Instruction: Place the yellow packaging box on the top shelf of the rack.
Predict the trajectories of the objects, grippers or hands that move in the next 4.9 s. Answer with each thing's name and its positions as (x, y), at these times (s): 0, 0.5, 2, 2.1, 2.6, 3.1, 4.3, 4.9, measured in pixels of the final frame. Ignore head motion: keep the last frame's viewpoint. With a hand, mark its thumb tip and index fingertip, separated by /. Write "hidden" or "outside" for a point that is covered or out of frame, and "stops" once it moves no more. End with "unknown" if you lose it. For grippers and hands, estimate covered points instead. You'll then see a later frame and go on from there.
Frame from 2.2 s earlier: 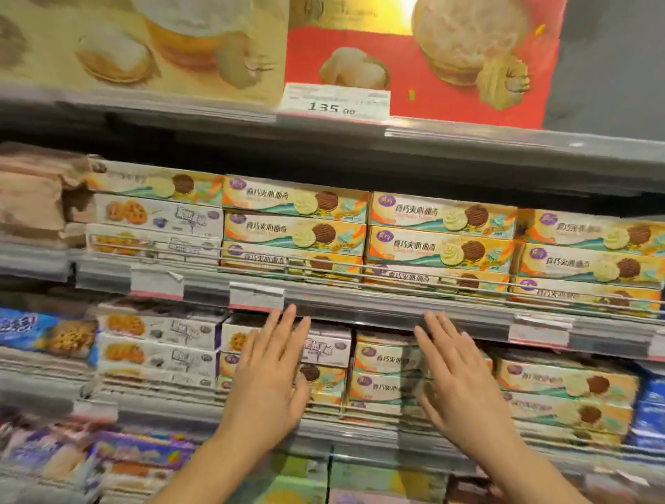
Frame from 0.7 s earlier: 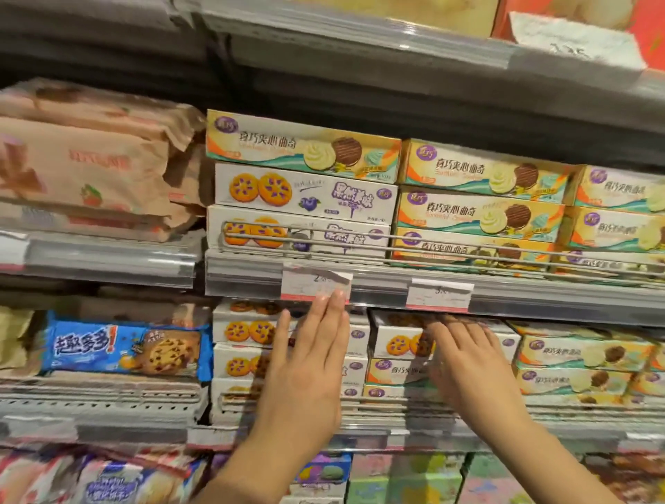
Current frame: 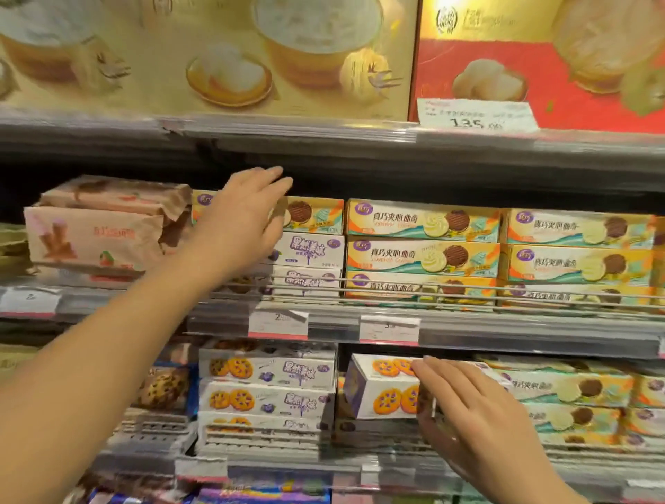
white blueberry cookie box: (426, 389) (410, 370) (269, 205) (276, 206) (267, 213) stops
yellow sandwich cookie box: (270, 213) (271, 214) (246, 329) (250, 327) (267, 310) (370, 338) (436, 348) (425, 439)
left hand: (278, 221)/(283, 182) (287, 216)/(281, 178) (239, 356)/(228, 305) (241, 354)/(230, 306) (263, 339)/(255, 298) (259, 256)/(251, 249) (210, 244)/(216, 231) (355, 442)/(351, 414)
right hand: (428, 405)/(418, 365) (423, 384)/(414, 340) (258, 212)/(248, 185) (254, 213)/(249, 184) (274, 279)/(284, 251) (417, 326)/(421, 294) (493, 356)/(495, 320) (494, 470)/(508, 426)

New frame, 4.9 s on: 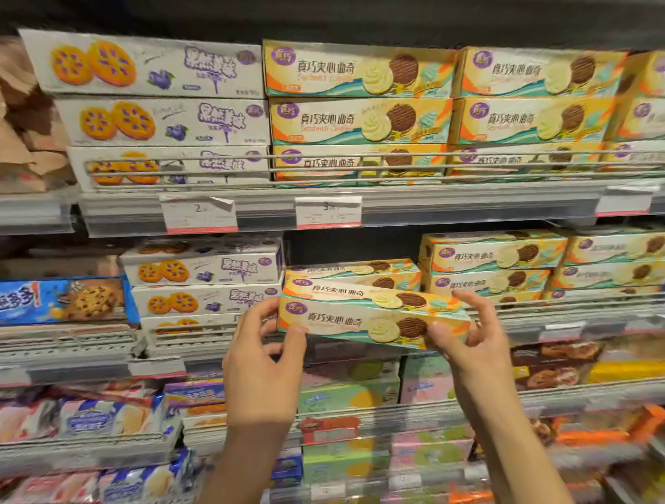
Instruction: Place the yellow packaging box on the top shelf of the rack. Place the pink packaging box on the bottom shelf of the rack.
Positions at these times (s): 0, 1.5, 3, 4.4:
yellow sandwich cookie box: (372, 315) (355, 262) stops
left hand: (296, 323)/(289, 298) (311, 288)/(284, 258) (299, 400)/(292, 374) (307, 392)/(306, 371)
right hand: (429, 329)/(447, 291) (408, 282)/(426, 251) (387, 390)/(392, 361) (385, 399)/(381, 363)

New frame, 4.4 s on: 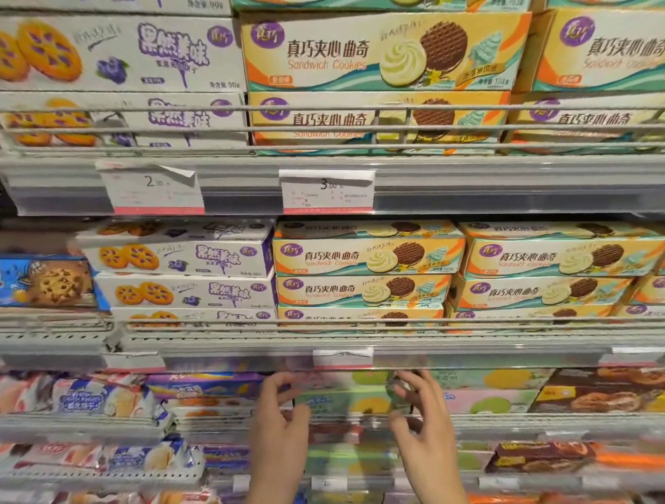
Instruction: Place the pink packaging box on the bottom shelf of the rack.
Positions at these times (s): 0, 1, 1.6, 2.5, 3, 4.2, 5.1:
pink box with green cookie picture: (341, 380) (354, 387) (373, 442) (483, 465) (397, 448) (355, 456) (355, 464)
green box with yellow cookie picture: (488, 378) (488, 378) (488, 378) (491, 381) (405, 384) (356, 381) (353, 382)
left hand: (300, 402)/(299, 379) (321, 414)/(289, 386) (353, 436)/(327, 388) (478, 422)/(464, 400) (387, 417)/(374, 407) (343, 429)/(327, 402) (343, 434)/(327, 411)
right hand: (392, 417)/(391, 378) (416, 406)/(425, 385) (460, 458)/(450, 419) (543, 404)/(558, 372) (463, 406)/(464, 375) (421, 410)/(423, 372) (419, 420)/(420, 375)

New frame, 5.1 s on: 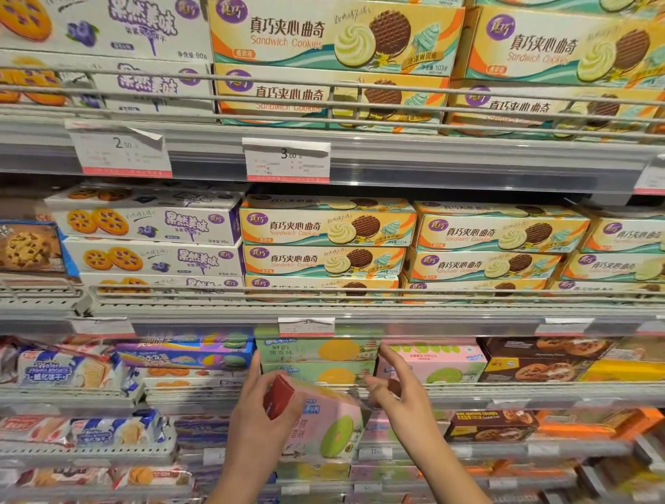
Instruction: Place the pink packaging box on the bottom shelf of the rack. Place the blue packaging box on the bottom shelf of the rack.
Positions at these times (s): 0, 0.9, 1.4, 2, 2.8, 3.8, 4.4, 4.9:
pink box with green cookie picture: (315, 421) (449, 401) (474, 374) (445, 354) (435, 346) stops
left hand: (304, 394)/(291, 375) (387, 373)/(382, 352) (426, 378)/(433, 343) (413, 388)/(397, 340) (420, 390)/(413, 358) (370, 400)/(384, 389) (122, 371)/(98, 349) (115, 373)/(106, 348)
right hand: (375, 384)/(379, 344) (499, 427)/(513, 391) (521, 400)/(546, 377) (490, 377)/(516, 346) (479, 372)/(473, 354) (416, 410)/(409, 409) (243, 401)/(245, 361) (241, 387)/(247, 361)

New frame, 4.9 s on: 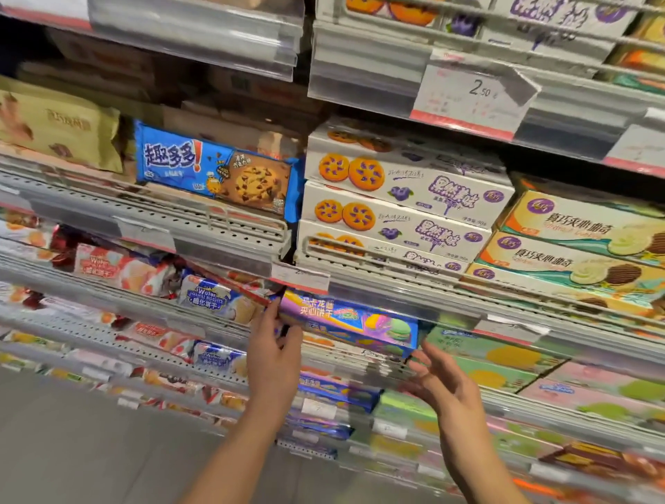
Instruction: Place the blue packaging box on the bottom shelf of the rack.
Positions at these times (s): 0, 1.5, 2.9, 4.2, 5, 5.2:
blue and purple macaron cookie box: (348, 320) (414, 468) (398, 445) (436, 456) (414, 460) (398, 449)
white strawberry cookie box: (332, 374) (332, 376) (281, 375) (360, 319) stops
left hand: (294, 324)/(286, 296) (313, 379)/(305, 371) (239, 400)/(215, 364) (322, 310)/(318, 305) (298, 313)/(302, 300) (274, 362)/(282, 355)
right hand: (415, 371)/(419, 345) (471, 471)/(490, 477) (439, 427)/(453, 421) (474, 447)/(491, 441) (449, 446)/(468, 439) (442, 440)/(461, 439)

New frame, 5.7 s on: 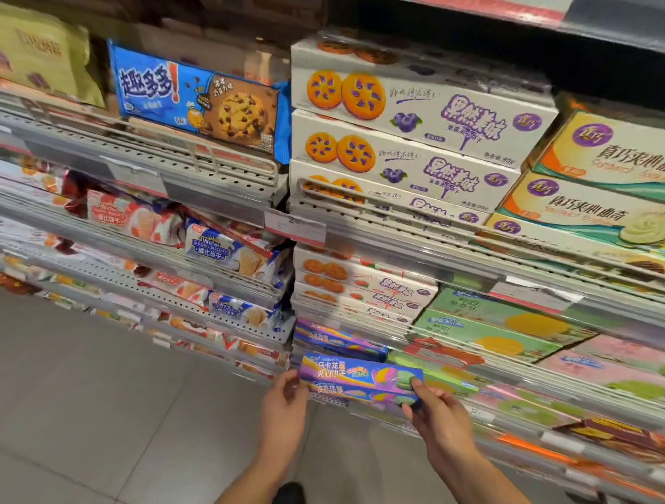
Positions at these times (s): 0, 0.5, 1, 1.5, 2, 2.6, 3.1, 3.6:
blue and purple macaron cookie box: (361, 380) (330, 342) (331, 337) (333, 341) (333, 340) (375, 359) stops
left hand: (301, 389)/(306, 381) (292, 346)/(288, 339) (302, 336)/(296, 321) (306, 328)/(301, 315) (310, 335)/(298, 315) (358, 338)/(382, 311) (371, 310)/(388, 261) (393, 312)/(388, 252)
right hand: (409, 385)/(419, 394) (376, 374)/(372, 361) (371, 359)/(378, 352) (369, 357)/(389, 351) (375, 361)/(382, 352) (424, 375)/(424, 328) (452, 336)/(468, 281) (448, 344)/(453, 329)

